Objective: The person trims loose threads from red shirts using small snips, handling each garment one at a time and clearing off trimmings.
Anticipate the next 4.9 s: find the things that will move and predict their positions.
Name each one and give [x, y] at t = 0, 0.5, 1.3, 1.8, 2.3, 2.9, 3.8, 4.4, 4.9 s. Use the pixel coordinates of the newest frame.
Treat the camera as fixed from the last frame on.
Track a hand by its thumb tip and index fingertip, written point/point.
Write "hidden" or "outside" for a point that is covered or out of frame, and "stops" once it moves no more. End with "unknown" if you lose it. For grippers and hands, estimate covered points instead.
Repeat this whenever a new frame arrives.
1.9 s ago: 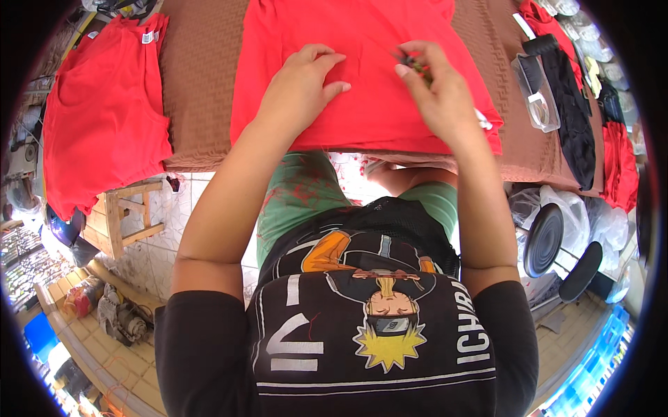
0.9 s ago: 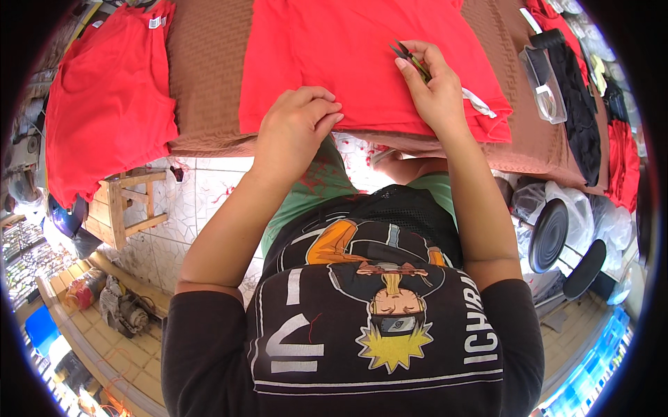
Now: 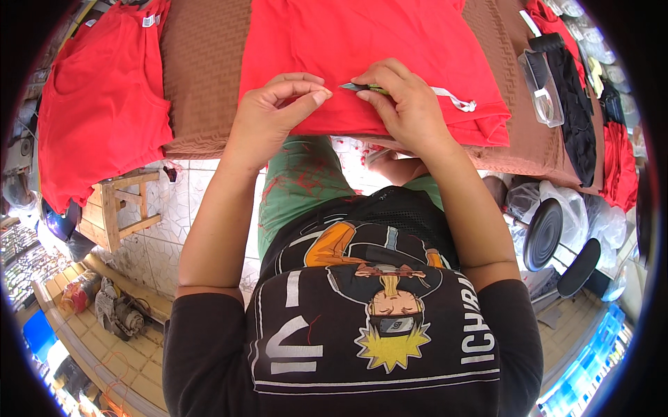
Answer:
small thread snips with white ribbon: [367, 89] [362, 78] [386, 78] [389, 80] [391, 84] [499, 69] [356, 90] stops
left hand: [321, 97]/[325, 92] [320, 121]/[323, 116] [322, 131]/[325, 118] [262, 179]/[262, 177] [291, 121]/[295, 101] [253, 58]/[255, 55] [321, 111]/[315, 103] [309, 98]/[312, 99] [310, 98]/[314, 101]
right hand: [363, 94]/[361, 80] [357, 84]/[357, 72] [377, 85]/[378, 67] [379, 88]/[382, 69] [373, 97]/[381, 74] [471, 69]/[466, 66] [347, 98]/[350, 85] [350, 108]/[348, 93] [346, 103]/[347, 90]

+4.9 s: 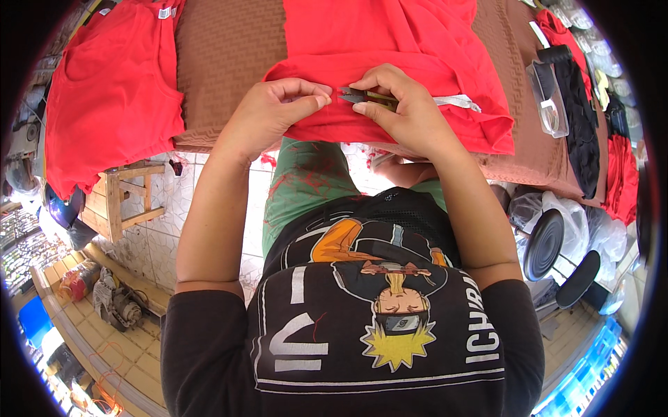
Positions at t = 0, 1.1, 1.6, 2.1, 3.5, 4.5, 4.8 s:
red sleeveless shirt: [378, 52] [382, 49] [387, 52] hidden outside [252, 1] [312, 15]
small thread snips with white ribbon: [368, 96] [396, 94] [380, 113] [372, 115] [476, 23] outside [480, 51]
left hand: [322, 98]/[326, 101] [326, 83]/[321, 61] [329, 81]/[334, 80] unknown
right hand: [358, 105]/[359, 92] [380, 100]/[388, 81] [370, 124]/[374, 102] [365, 125]/[366, 105] [459, 12]/[457, 12] outside [451, 43]/[457, 48]

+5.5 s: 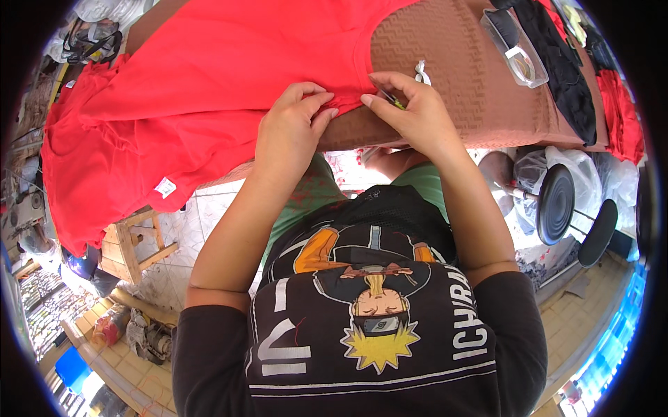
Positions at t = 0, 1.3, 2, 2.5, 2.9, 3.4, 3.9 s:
red sleeveless shirt: [245, 68] [238, 89] [239, 87] [242, 82] [232, 76] stops
small thread snips with white ribbon: [390, 97] [361, 125] [360, 124] [363, 113] [370, 95] [353, 95] [377, 83]
left hand: [331, 112]/[328, 96] [329, 148]/[334, 138] [329, 148]/[334, 138] [335, 150]/[338, 141] [298, 77]/[314, 80] [283, 78]/[299, 76] [315, 138]/[323, 142]
right hand: [367, 98]/[373, 84] [363, 130]/[358, 117] [362, 132]/[358, 117] [364, 121]/[361, 106] [357, 100]/[353, 86] [349, 102]/[341, 85] [370, 89]/[365, 73]

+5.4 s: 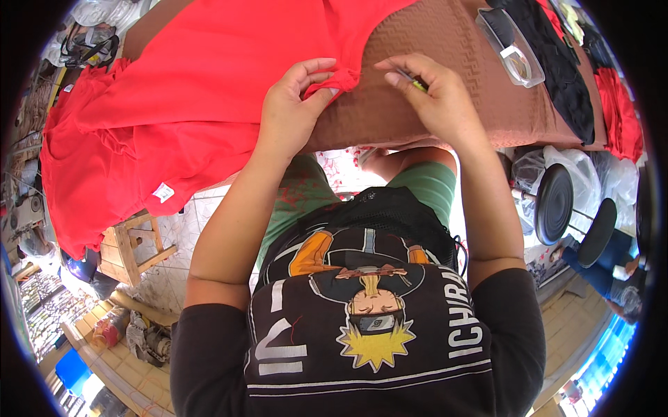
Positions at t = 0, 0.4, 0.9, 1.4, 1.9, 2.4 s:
small thread snips with white ribbon: [411, 79] [408, 73] [381, 83] [413, 85] [412, 76] [396, 95]
left hand: [333, 89]/[332, 64] [336, 85]/[336, 67] [345, 88]/[346, 63] [372, 92]/[377, 76] [366, 84]/[356, 85] [368, 75]/[358, 78]
right hand: [388, 77]/[385, 63] [375, 79]/[376, 72] [358, 85]/[363, 76] [382, 81]/[392, 81] [395, 78]/[403, 67] [388, 99]/[391, 88]

